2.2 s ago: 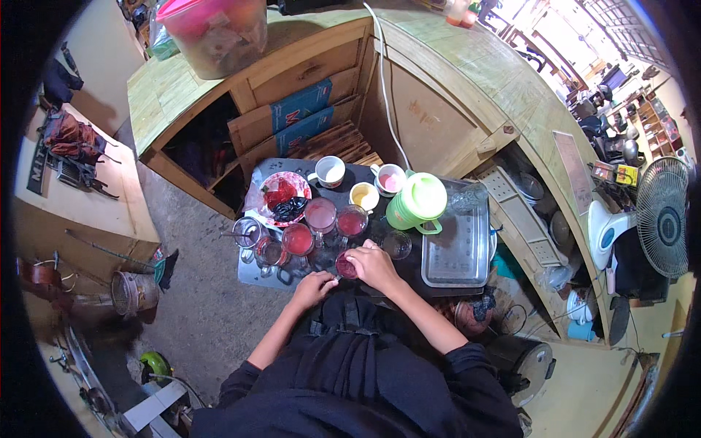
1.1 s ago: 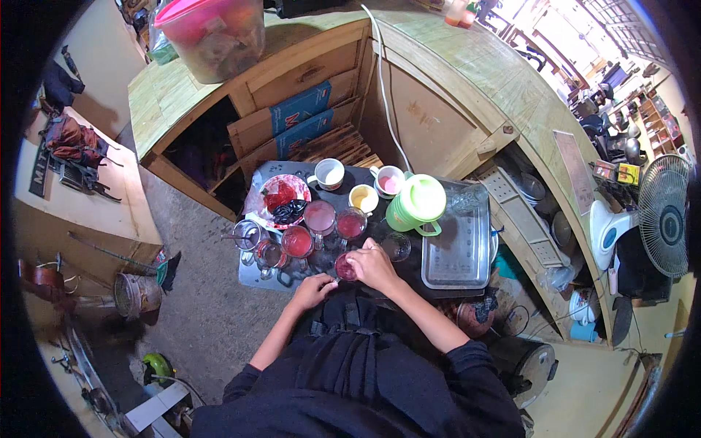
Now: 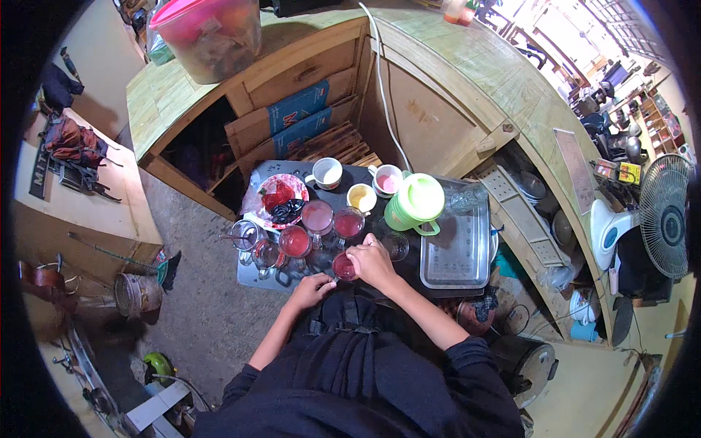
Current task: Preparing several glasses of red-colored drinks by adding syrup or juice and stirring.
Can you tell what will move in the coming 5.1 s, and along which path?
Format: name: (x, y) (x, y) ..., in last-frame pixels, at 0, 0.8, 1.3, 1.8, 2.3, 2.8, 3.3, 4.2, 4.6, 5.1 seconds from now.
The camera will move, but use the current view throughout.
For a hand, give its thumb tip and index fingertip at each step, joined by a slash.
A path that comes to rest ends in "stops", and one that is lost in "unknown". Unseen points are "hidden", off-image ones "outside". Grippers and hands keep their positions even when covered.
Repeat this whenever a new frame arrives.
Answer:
metal spoon: (347, 258) (343, 259) (344, 262) (344, 259) (347, 259) (346, 257) (344, 259) (383, 263) (386, 248) (386, 248)
right hand: (353, 256)/(352, 253) (350, 256)/(349, 254) (351, 257)/(353, 257) (349, 256)/(350, 255) (352, 255)/(353, 253) (352, 252)/(353, 250) (351, 259)/(350, 257) (410, 272)/(411, 269) (395, 251)/(394, 248) (397, 246)/(396, 245)

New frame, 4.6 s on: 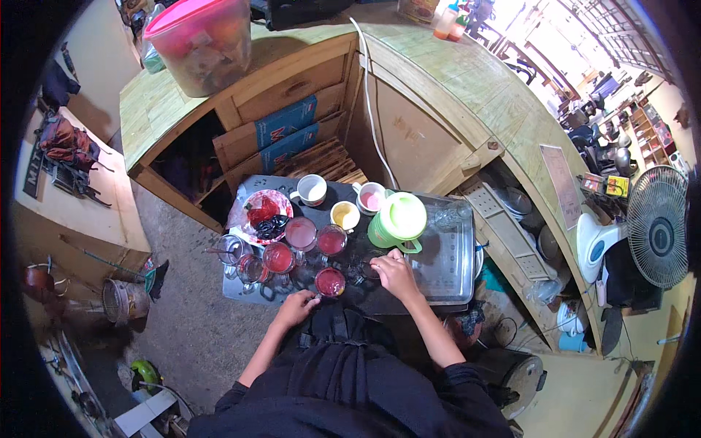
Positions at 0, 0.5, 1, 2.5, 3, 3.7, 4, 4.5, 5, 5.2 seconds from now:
right hand: (378, 268)/(376, 265) (379, 263)/(378, 262) (383, 256)/(382, 253) (384, 254)/(384, 254) (387, 253)/(386, 253) (380, 260)/(379, 257) (381, 258)/(380, 256) (380, 259)/(379, 258) (378, 266)/(376, 264) (383, 260)/(382, 256)

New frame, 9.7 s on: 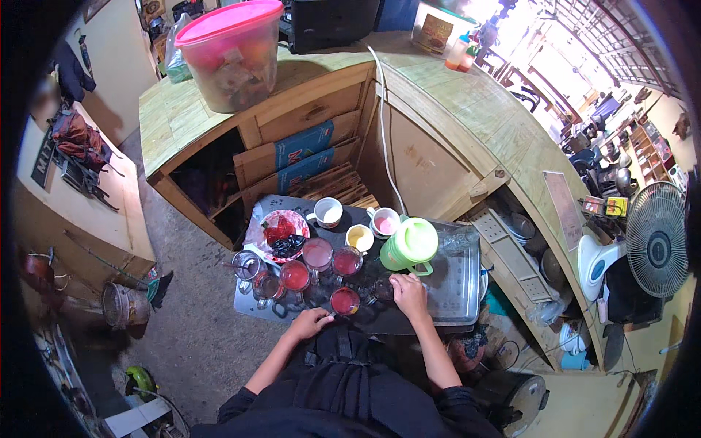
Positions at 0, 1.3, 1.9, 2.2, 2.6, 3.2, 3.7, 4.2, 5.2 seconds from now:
metal spoon: (387, 283) (382, 290) (390, 283) (390, 284) (391, 286) (345, 304) (340, 299) stops
right hand: (397, 281)/(397, 280) (395, 287)/(394, 285) (399, 282)/(398, 281) (401, 281)/(400, 279) (403, 289)/(402, 286) (357, 313)/(356, 310) (352, 302)/(348, 298) stops

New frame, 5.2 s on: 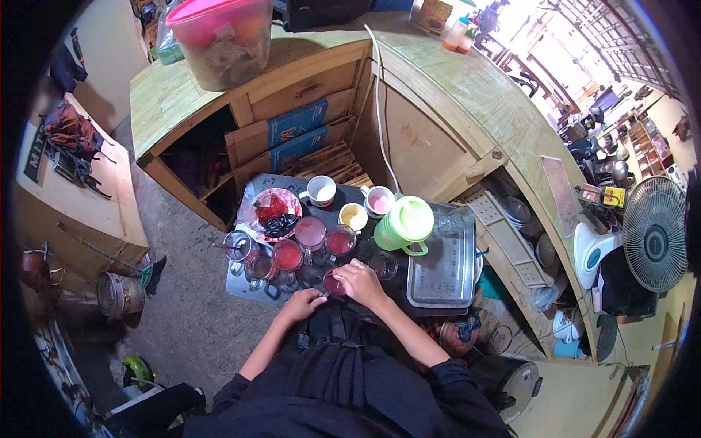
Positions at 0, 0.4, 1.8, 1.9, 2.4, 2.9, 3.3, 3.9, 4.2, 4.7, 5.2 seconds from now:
metal spoon: (334, 277) (343, 269) (331, 234) (336, 234) (340, 233) (340, 233) (340, 230) (336, 236) (339, 231) (345, 235) (393, 250)
right hand: (344, 280)/(341, 276) (361, 267)/(359, 264) (336, 231)/(337, 229) (338, 230)/(339, 228) (343, 226)/(344, 223) (344, 225)/(346, 224) (344, 224)/(344, 222) (341, 228)/(342, 226) (342, 227)/(344, 225) (359, 236)/(358, 232) (421, 250)/(421, 250)

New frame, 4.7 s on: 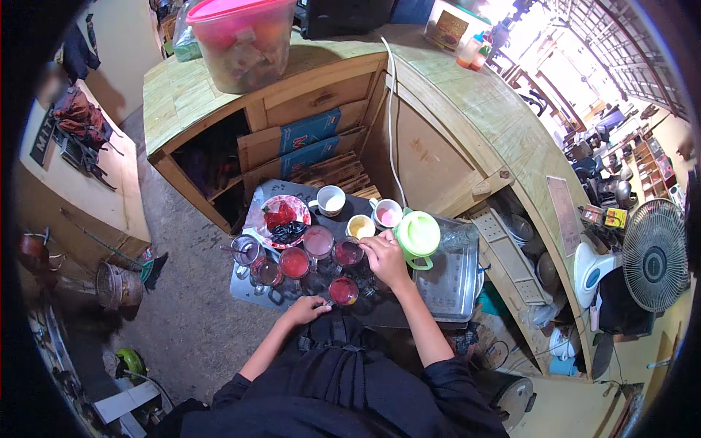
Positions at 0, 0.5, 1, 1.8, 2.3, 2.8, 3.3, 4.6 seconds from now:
metal spoon: (354, 245) (400, 263) (386, 278) (385, 276) (383, 272) (383, 274) (389, 269) (389, 268)
right hand: (367, 248)/(367, 244) (428, 265)/(428, 265) (400, 274)/(400, 273) (394, 274)/(393, 272) (390, 269)/(390, 268) (393, 270)/(394, 269) (397, 266)/(397, 265) (399, 263)/(399, 262)

